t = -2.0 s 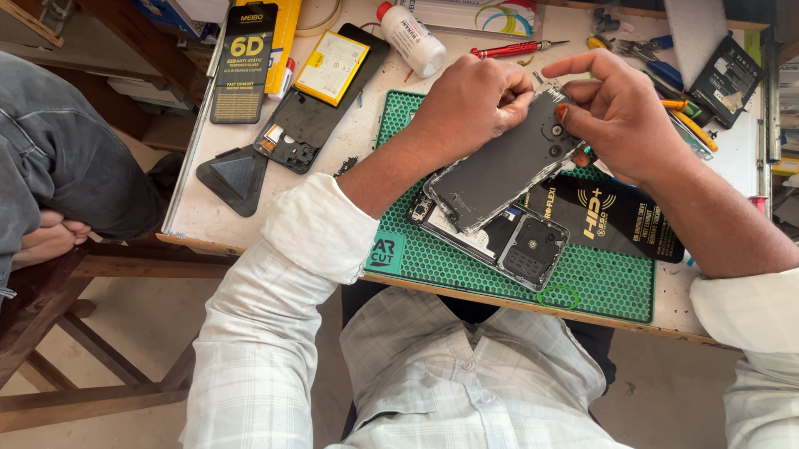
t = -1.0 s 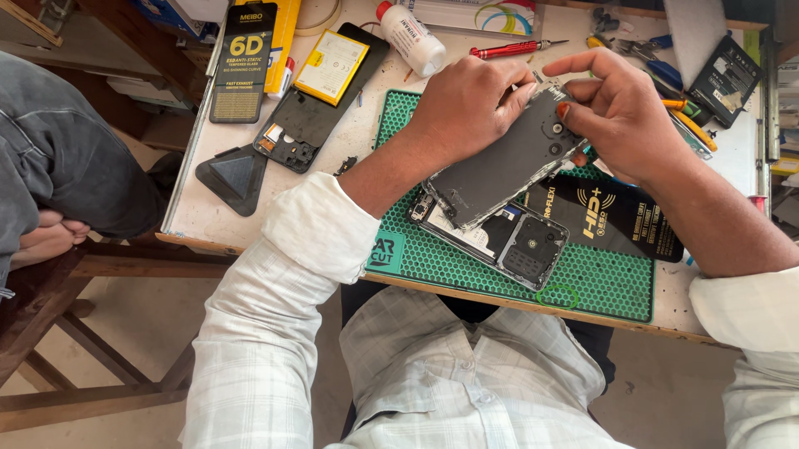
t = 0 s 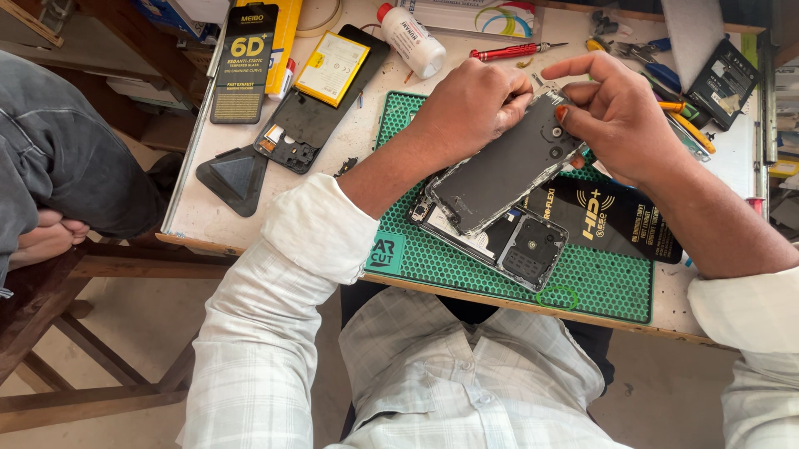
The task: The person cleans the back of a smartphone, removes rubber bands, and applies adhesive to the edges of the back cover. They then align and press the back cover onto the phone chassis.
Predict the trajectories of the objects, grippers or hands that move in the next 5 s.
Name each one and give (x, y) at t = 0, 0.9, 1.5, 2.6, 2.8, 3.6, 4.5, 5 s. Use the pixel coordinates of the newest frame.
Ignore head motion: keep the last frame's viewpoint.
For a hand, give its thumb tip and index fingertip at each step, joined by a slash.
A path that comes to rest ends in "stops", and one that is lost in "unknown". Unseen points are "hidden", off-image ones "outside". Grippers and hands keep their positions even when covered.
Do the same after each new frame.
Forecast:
left hand: (529, 99)/(529, 95) (535, 101)/(528, 92) (532, 99)/(522, 92) (526, 102)/(520, 97) (523, 102)/(515, 102) (518, 111)/(505, 115) (525, 100)/(519, 102) (527, 101)/(516, 103)

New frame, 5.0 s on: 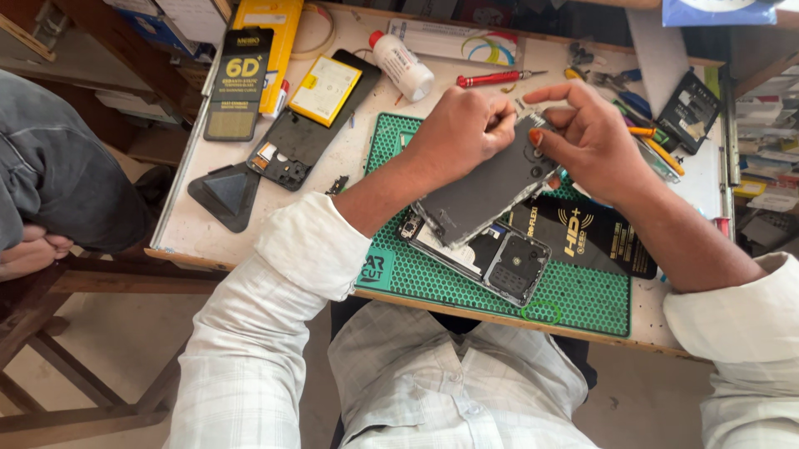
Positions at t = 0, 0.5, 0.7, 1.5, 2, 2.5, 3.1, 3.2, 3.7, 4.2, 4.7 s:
left hand: (512, 127)/(502, 128) (522, 117)/(513, 119) (527, 120)/(511, 125) (520, 124)/(515, 122) stops
right hand: (532, 136)/(531, 99) (530, 137)/(530, 101) (531, 136)/(531, 101) (540, 141)/(527, 107) (539, 147)/(529, 111) (542, 144)/(530, 111) (532, 142)/(528, 106) (529, 146)/(528, 105) (536, 148)/(529, 109) (546, 143)/(528, 110) (536, 144)/(524, 110)

